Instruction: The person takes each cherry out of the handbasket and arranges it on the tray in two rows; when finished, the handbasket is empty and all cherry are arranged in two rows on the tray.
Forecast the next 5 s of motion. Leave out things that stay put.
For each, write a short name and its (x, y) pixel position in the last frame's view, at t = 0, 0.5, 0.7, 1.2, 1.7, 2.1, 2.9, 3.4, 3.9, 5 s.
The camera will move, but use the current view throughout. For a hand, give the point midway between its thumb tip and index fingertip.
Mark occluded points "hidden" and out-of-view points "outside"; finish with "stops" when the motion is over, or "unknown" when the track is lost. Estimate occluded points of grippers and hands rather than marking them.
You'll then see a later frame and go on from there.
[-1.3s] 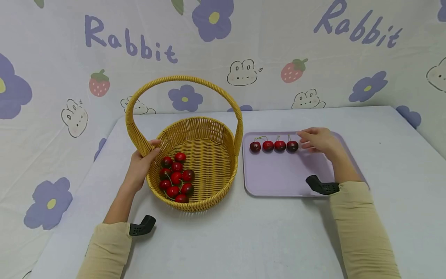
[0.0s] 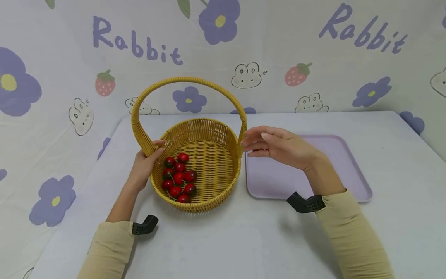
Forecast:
red cherry: (184, 199) (184, 199) (184, 199) (184, 199) (184, 199) (185, 199) (195, 179) (221, 162) (260, 140) (311, 135)
right hand: (254, 137) (214, 151) (203, 155) (188, 174) (188, 191) (192, 196) (200, 172) (223, 159) (262, 139) (308, 134)

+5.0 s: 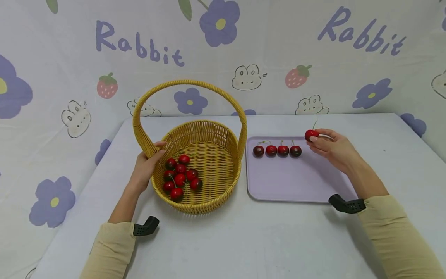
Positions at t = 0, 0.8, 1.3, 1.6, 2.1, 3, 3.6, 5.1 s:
red cherry: (311, 136) (307, 152) stops
right hand: (308, 135) (303, 149) (303, 147) (303, 147) (308, 142) (287, 139) (250, 147) (201, 165)

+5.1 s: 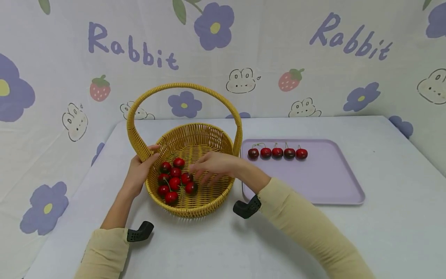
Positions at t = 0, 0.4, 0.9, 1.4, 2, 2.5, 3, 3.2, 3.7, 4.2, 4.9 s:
red cherry: (191, 188) (191, 188) (188, 188) (188, 189) (193, 185) (195, 179) (218, 172) (231, 167) (271, 147) (295, 142) (314, 148)
right hand: (197, 168) (195, 175) (193, 183) (193, 184) (196, 180) (199, 174) (220, 168) (233, 164) (269, 146) (292, 139) (309, 144)

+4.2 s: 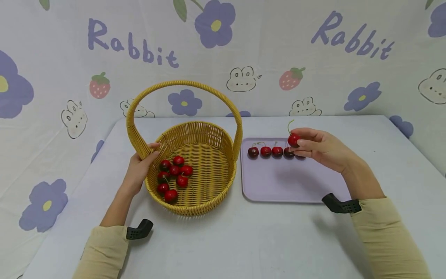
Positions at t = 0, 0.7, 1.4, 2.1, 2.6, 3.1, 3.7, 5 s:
red cherry: (295, 140) (314, 146) (314, 152) stops
right hand: (292, 138) (309, 143) (306, 149) (306, 148) (307, 148) (311, 147) (308, 142) (234, 151)

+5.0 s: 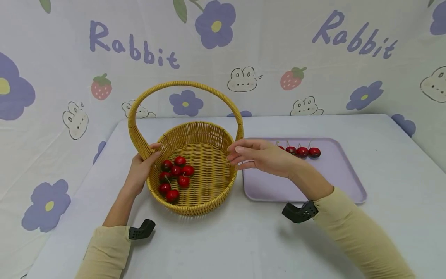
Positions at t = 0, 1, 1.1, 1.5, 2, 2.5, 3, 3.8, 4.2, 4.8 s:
red cherry: (173, 196) (173, 196) (173, 196) (173, 196) (173, 196) (172, 197) (181, 186) (214, 175) (241, 157) (282, 142)
right hand: (235, 151) (190, 157) (187, 160) (180, 173) (175, 182) (175, 191) (186, 177) (218, 169) (242, 154) (280, 140)

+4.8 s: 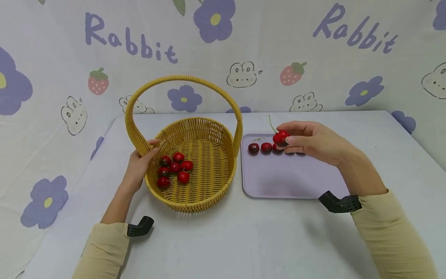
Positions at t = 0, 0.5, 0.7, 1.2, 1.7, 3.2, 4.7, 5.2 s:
red cherry: (282, 139) (309, 136) (316, 138) (327, 144) (326, 149) stops
right hand: (279, 136) (307, 133) (314, 135) (322, 141) (320, 146) (320, 145) (264, 149) (229, 153)

